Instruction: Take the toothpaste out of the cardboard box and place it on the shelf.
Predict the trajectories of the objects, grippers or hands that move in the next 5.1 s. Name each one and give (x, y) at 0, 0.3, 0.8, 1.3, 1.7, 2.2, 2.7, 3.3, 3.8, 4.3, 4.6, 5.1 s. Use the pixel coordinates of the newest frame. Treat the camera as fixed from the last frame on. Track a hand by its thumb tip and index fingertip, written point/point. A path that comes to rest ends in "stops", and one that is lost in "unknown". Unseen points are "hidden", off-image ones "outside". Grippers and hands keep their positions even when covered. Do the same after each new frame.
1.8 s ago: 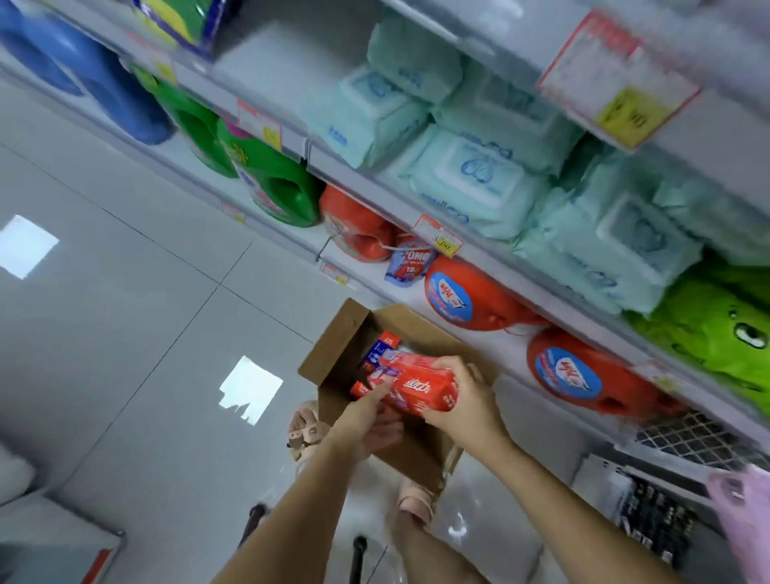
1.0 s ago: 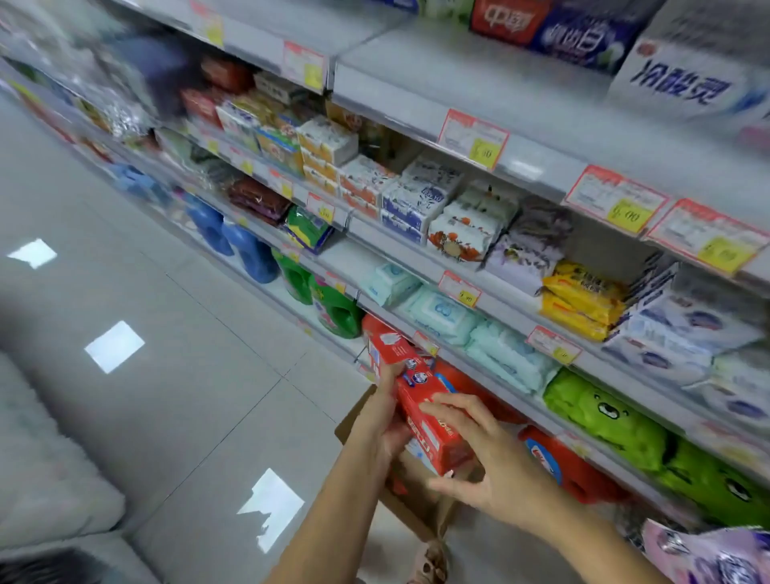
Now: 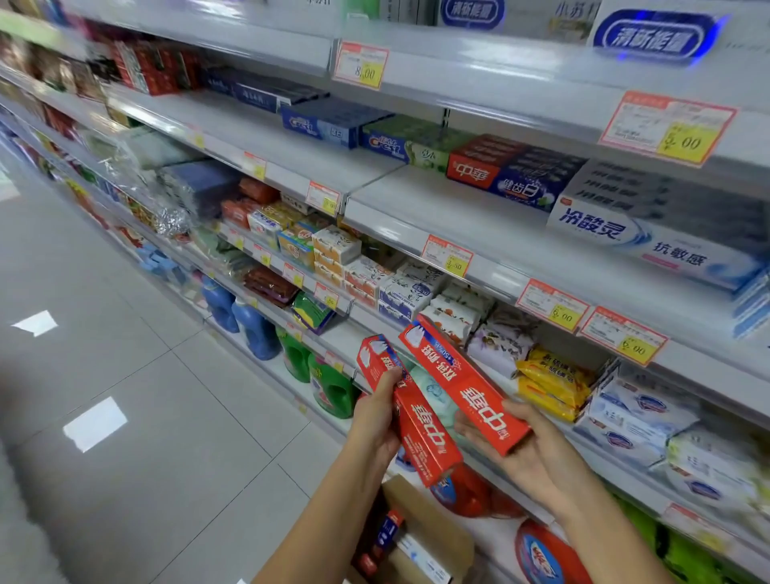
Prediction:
red toothpaste box: (409, 409) (422, 392) (411, 388) (396, 382) (402, 388) (426, 388) (515, 347) hidden hidden outside outside outside
red toothpaste box: (464, 385) (475, 367) (474, 364) (484, 362) (481, 385) (483, 389) (556, 364) hidden hidden outside outside outside
left hand: (409, 368)/(412, 377) (399, 350)/(418, 365) (397, 329)/(419, 351) (376, 333)/(401, 353) (406, 349)/(418, 357) (436, 324)/(441, 363) (554, 274)/(564, 305) unknown
right hand: (500, 415)/(479, 393) (511, 396)/(487, 378) (508, 394)/(477, 377) (518, 394)/(483, 375) (476, 435)/(465, 394) (481, 397)/(471, 391) (556, 373)/(570, 337) unknown

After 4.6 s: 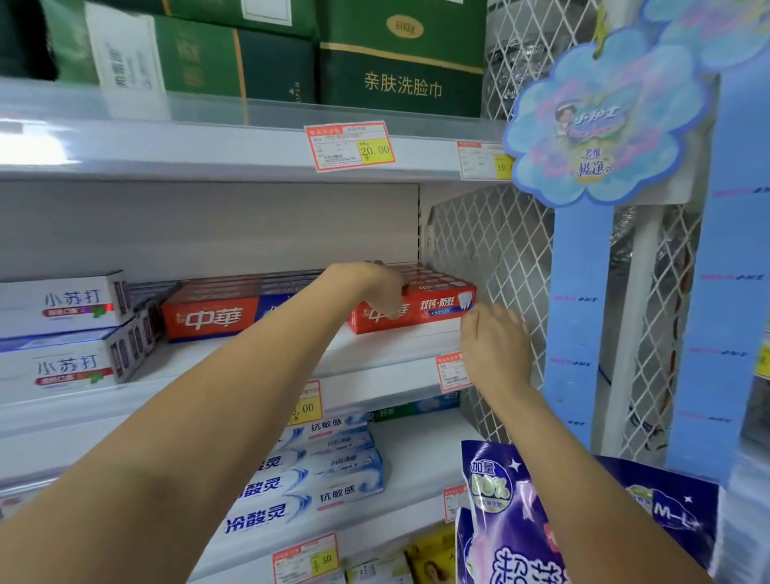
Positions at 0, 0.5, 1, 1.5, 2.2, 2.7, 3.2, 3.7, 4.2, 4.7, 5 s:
red toothpaste box: (421, 287) (414, 290) (373, 307) stops
red toothpaste box: (415, 307) (416, 305) (379, 323) stops
left hand: (392, 312)/(400, 292) (406, 303)/(396, 294) outside outside outside outside outside outside outside outside outside
right hand: (475, 308)/(473, 324) (477, 306)/(475, 327) outside outside outside outside outside outside outside outside outside

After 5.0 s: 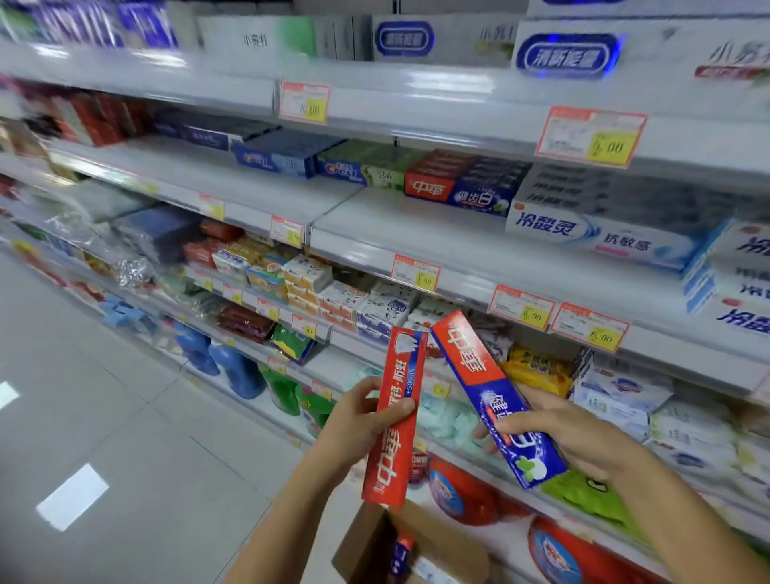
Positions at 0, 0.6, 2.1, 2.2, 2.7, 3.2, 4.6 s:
red toothpaste box: (395, 417) (423, 302) (334, 246) (335, 246) (349, 250) (680, 237) outside
red and blue toothpaste box: (498, 399) (594, 315) (442, 201) (443, 201) (433, 193) (450, 200) (450, 200)
left hand: (417, 405)/(400, 394) (442, 302)/(439, 289) (350, 234)/(347, 227) (349, 234)/(347, 228) (361, 253)/(362, 239) (594, 274)/(597, 240) outside
right hand: (496, 436)/(479, 400) (586, 357)/(574, 321) (473, 198)/(470, 172) (471, 197)/(471, 173) (427, 182)/(437, 174) outside outside

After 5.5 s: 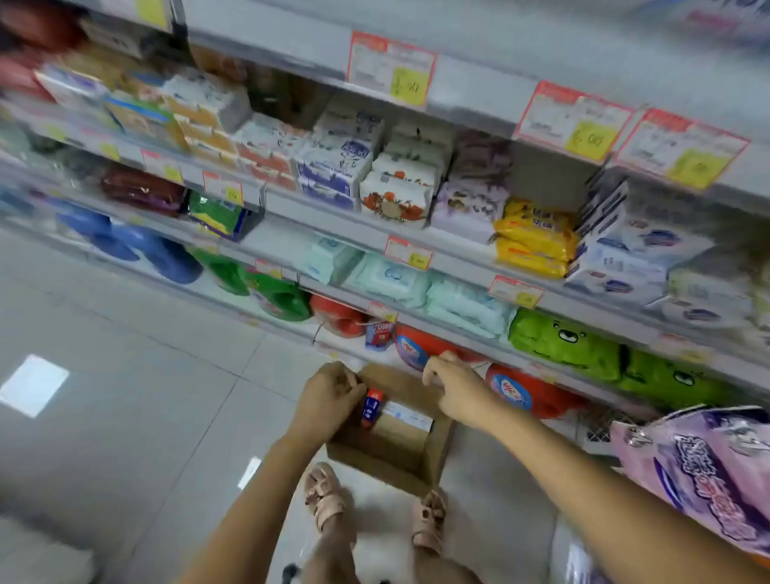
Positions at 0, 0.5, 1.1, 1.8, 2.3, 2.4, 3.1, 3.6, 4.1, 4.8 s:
red and blue toothpaste box: (371, 408) (371, 408) (374, 399) (361, 401) (342, 403) (333, 405) (367, 355) (423, 314) outside outside
white and light blue toothpaste box: (407, 415) (407, 415) (403, 414) (389, 415) (408, 421) (405, 413) (459, 356) (548, 296) outside outside
left hand: (362, 385)/(353, 390) (357, 408)/(356, 406) (380, 408)/(366, 397) (371, 407)/(359, 397) (315, 390)/(328, 391) (294, 391)/(319, 385) (337, 320)/(370, 319) (417, 254)/(438, 276) outside outside
right hand: (452, 399)/(429, 387) (399, 424)/(404, 409) (418, 433)/(422, 420) (388, 432)/(403, 420) (407, 427)/(408, 424) (414, 417)/(411, 411) (572, 368)/(485, 347) (638, 311)/(609, 303) outside outside

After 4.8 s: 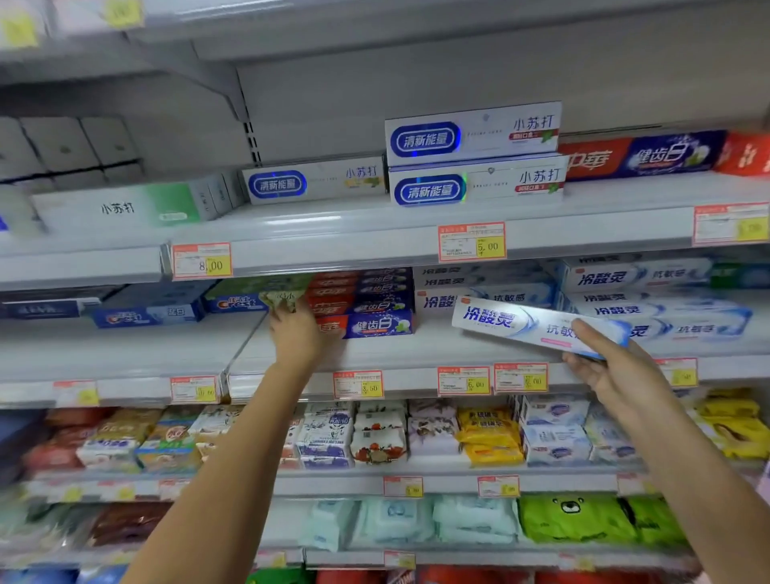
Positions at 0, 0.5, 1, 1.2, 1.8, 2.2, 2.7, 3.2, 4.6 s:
white and light blue toothpaste box: (540, 328) (533, 327) (532, 326) (533, 327) (548, 329) (674, 299) (681, 282) (648, 287) (653, 283)
left hand: (342, 330)/(306, 301) (330, 324)/(315, 317) (409, 311)/(342, 291) (423, 306)/(356, 288) (415, 307)/(359, 290) (557, 325)/(562, 300) (618, 293)/(599, 297) (578, 297)/(582, 293) (519, 443)/(513, 475)
right hand: (574, 322)/(579, 323) (567, 320)/(569, 320) (567, 319)/(567, 319) (569, 318)/(566, 317) (587, 325)/(584, 325) (745, 276)/(718, 284) (741, 274)/(751, 271) (724, 276)/(709, 278) (599, 447)/(619, 466)

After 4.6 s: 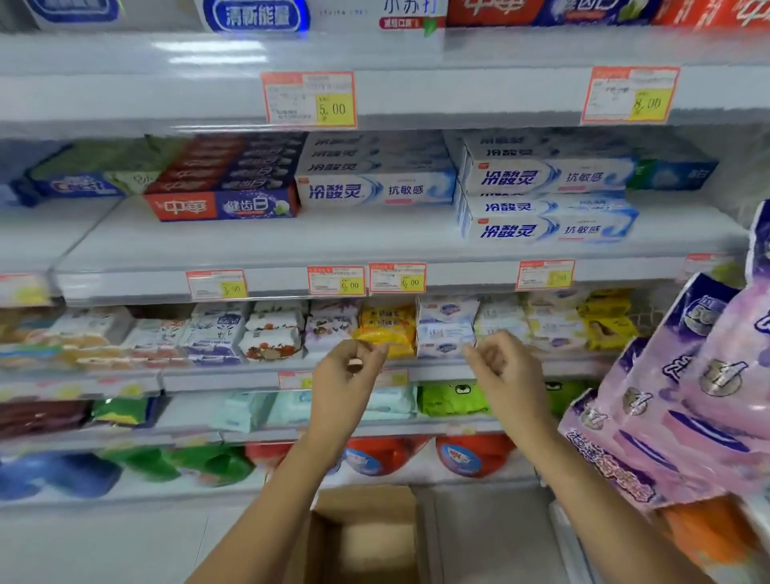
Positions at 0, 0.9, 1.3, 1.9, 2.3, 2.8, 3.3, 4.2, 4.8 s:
left hand: (383, 344)/(372, 373) (234, 190)/(202, 159) (296, 192)/(264, 166) (339, 191)/(316, 164) (494, 231)/(471, 223) (510, 208)/(467, 186) (521, 211)/(465, 194) outside outside
right hand: (461, 346)/(477, 362) (428, 287)/(431, 259) (429, 285)/(431, 262) (464, 268)/(467, 243) (645, 207)/(631, 217) (624, 176)/(614, 181) (635, 162)/(613, 188) outside outside

